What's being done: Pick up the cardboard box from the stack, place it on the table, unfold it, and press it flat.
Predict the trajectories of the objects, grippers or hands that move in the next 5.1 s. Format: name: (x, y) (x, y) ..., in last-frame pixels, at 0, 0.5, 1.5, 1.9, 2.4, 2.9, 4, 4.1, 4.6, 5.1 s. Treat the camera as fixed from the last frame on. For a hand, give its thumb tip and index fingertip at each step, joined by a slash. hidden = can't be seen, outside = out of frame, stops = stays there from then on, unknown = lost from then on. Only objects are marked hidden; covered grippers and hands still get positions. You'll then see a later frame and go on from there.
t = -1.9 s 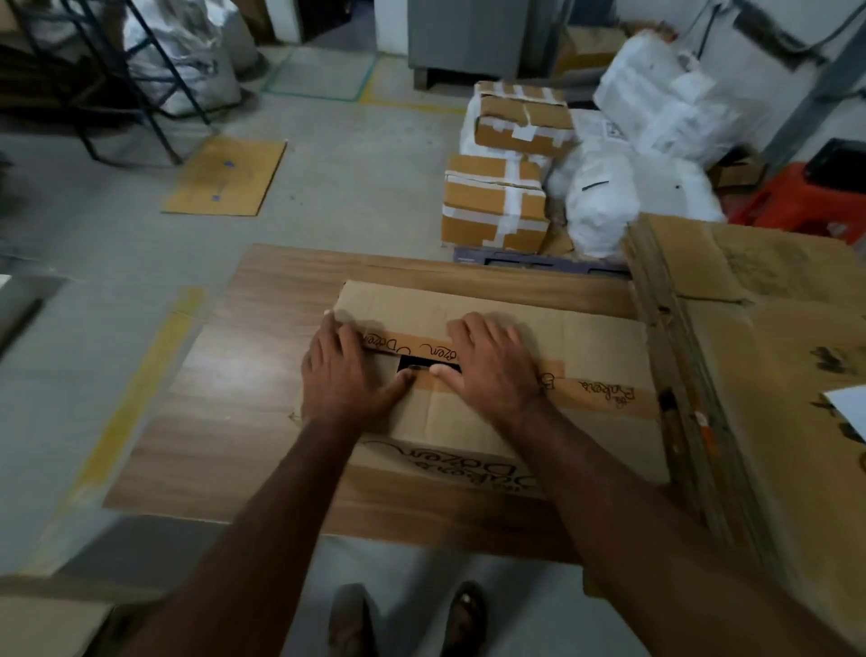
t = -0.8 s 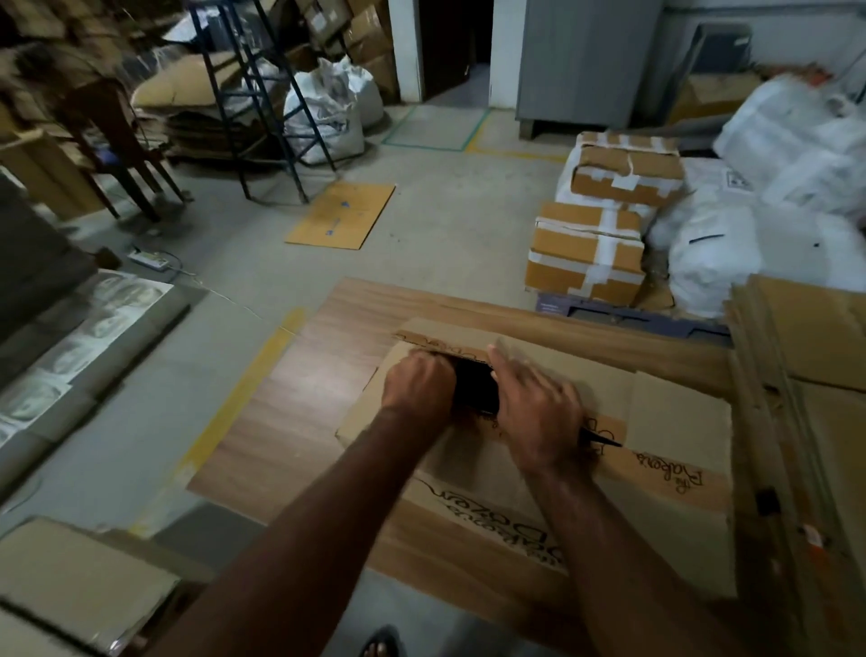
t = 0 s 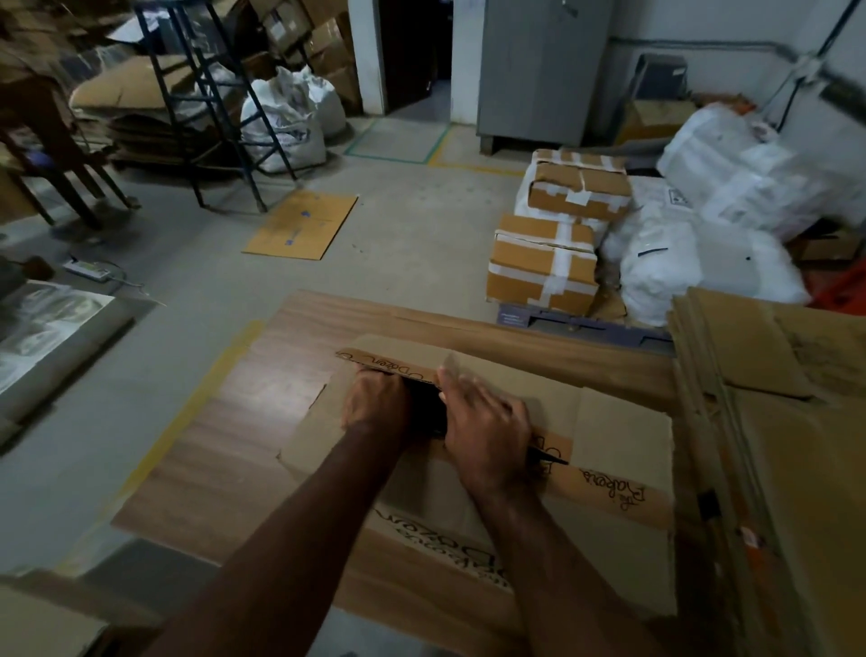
The Baker's Dozen printed cardboard box: (494, 463) (488, 462) (457, 453) (420, 441) (396, 472) (388, 474) (446, 489) (443, 488) (466, 469) (452, 461)
left hand: (398, 403)/(385, 405) (363, 346)/(347, 346) (327, 364)/(361, 394) (334, 376)/(352, 353) (341, 384)/(343, 385) (366, 467)/(359, 403) (405, 481)/(395, 406) (406, 483)/(393, 405) (417, 494)/(391, 404) (417, 496)/(401, 405)
right hand: (452, 406)/(450, 368) (469, 394)/(470, 357) (385, 453)/(431, 405) (373, 438)/(418, 396) (350, 509)/(368, 512) (355, 536)/(413, 477) (536, 497)/(598, 439) (475, 493)/(517, 431) (469, 402)/(507, 334) (471, 395)/(509, 335)

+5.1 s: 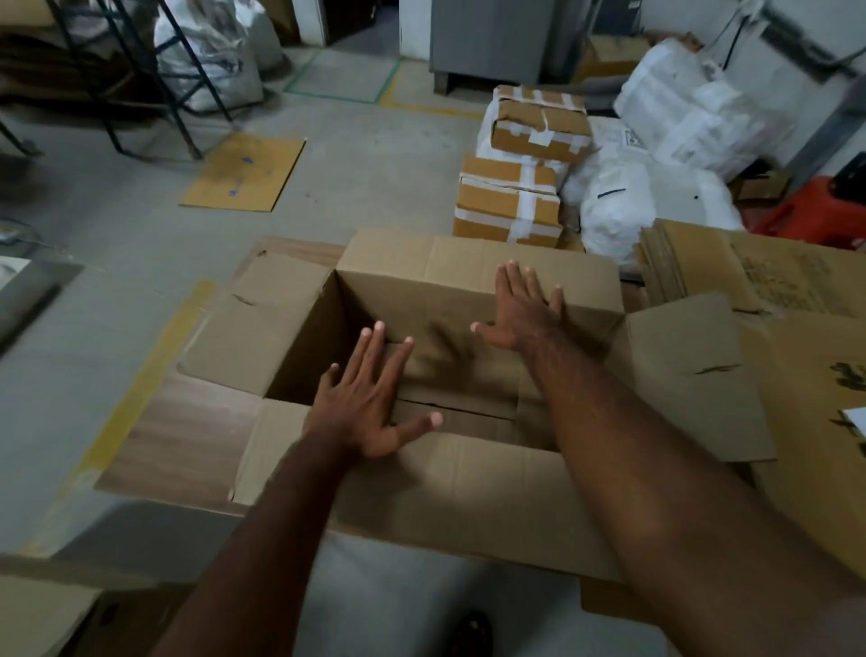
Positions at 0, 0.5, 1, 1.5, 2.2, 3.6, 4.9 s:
The Baker's Dozen printed cardboard box: (460, 386) (444, 397) (440, 409) (453, 384) (465, 394) (458, 401) (459, 365)
left hand: (437, 416)/(407, 335) (408, 511)/(421, 452) (353, 444)/(338, 346) (346, 449)/(288, 370) (353, 319)/(317, 271) (373, 505)/(398, 417) (442, 385)/(442, 270)
right hand: (470, 325)/(503, 264) (437, 464)/(490, 364) (583, 436)/(683, 393) (556, 486)/(652, 450) (589, 361)/(658, 332) (482, 528)/(496, 441) (514, 272)/(530, 285)

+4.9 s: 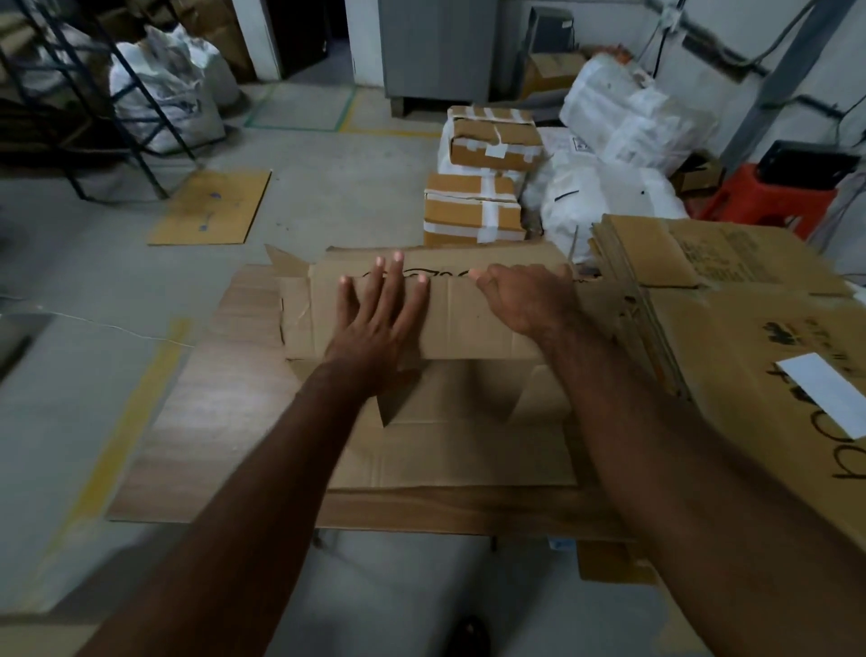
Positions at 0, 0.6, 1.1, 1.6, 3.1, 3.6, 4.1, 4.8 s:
The Baker's Dozen printed cardboard box: (440, 355) (447, 348) (448, 354) (451, 362) (430, 355) (338, 396) (313, 402) (327, 363)
left hand: (427, 374)/(416, 273) (404, 354)/(430, 277) (388, 356)/(421, 278) (395, 367)/(422, 285) (263, 366)/(232, 370) (142, 370)/(187, 391) (194, 424)/(198, 429) (234, 451)/(236, 450)
right hand: (477, 268)/(494, 279) (469, 315)/(491, 268) (571, 419)/(613, 370) (567, 398)/(619, 347) (407, 321)/(433, 268) (292, 415)/(310, 359) (287, 445)/(298, 420) (342, 454)/(370, 426)

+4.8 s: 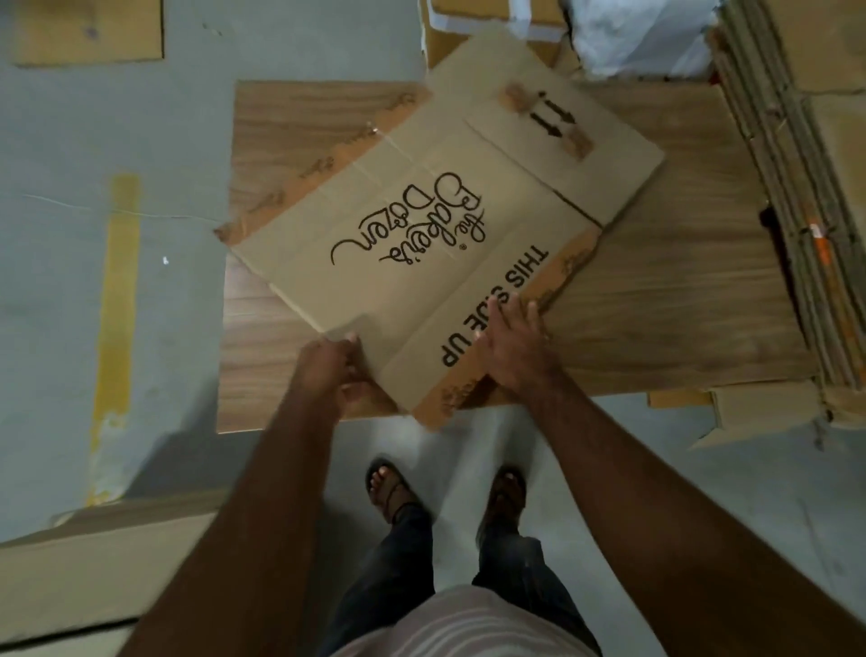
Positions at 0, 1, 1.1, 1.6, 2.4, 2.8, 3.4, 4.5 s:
The Baker's Dozen printed cardboard box: (447, 224) (590, 296) (598, 311) (653, 303) outside outside outside outside
left hand: (358, 344)/(363, 343) (509, 414)/(463, 410) (505, 426)/(499, 433) (544, 420)/(519, 416) outside outside outside outside
right hand: (477, 332)/(495, 296) (707, 397)/(720, 369) (705, 402)/(716, 376) (763, 394)/(765, 357) outside outside outside outside

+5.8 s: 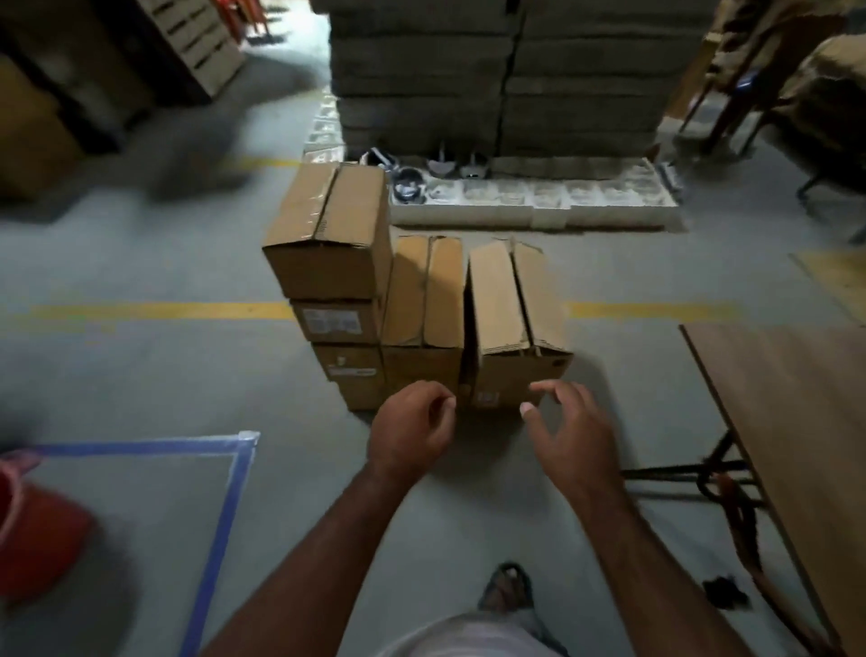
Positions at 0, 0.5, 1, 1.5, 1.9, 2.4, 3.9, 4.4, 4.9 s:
plain brown cardboard box: (329, 228) (329, 228) (329, 228) (332, 215) (328, 185) (410, 126) outside outside outside
left hand: (451, 401)/(451, 407) (359, 314)/(363, 314) (297, 245)/(302, 246) (286, 228)/(278, 248) (279, 212)/(275, 219) (336, 174)/(334, 175) outside outside outside
right hand: (529, 408)/(533, 394) (468, 280)/(467, 272) (379, 227)/(381, 222) (344, 232)/(373, 245) (328, 209)/(356, 222) (386, 183)/(427, 193) outside outside outside

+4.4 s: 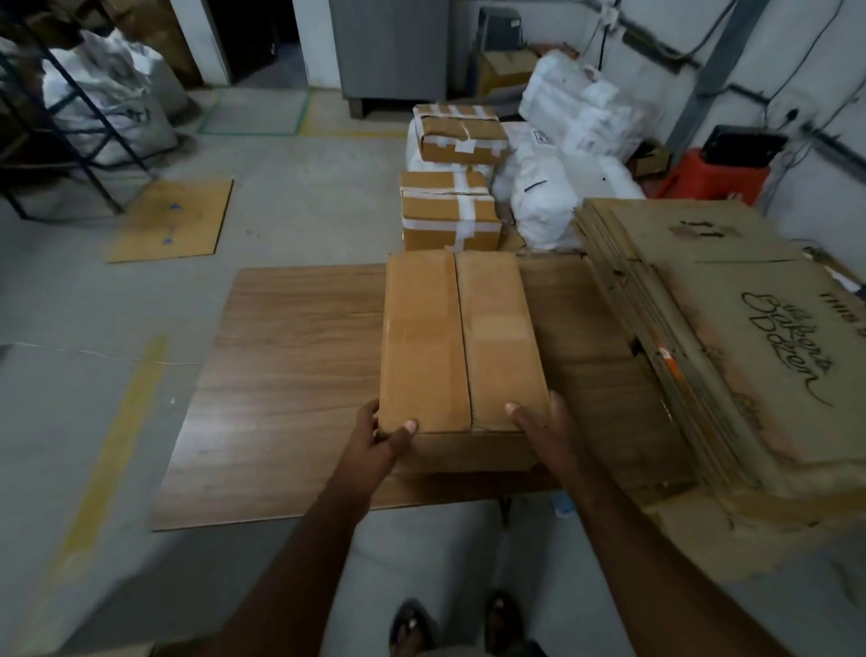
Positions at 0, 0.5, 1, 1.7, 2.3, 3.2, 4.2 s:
plain brown cardboard box: (463, 355) (479, 337) (439, 319) (453, 328) (467, 349) (481, 326) (469, 357)
left hand: (414, 422)/(393, 401) (417, 428)/(412, 407) (429, 443)/(410, 413) (452, 435)/(429, 407) (455, 462)/(463, 463) (476, 278)/(443, 257) (441, 372)/(418, 331)
right hand: (507, 403)/(535, 392) (518, 379)/(556, 342) (372, 410)/(402, 334) (446, 403)/(469, 345) (448, 452)/(452, 416) (489, 380)/(496, 397) (458, 373)/(474, 336)

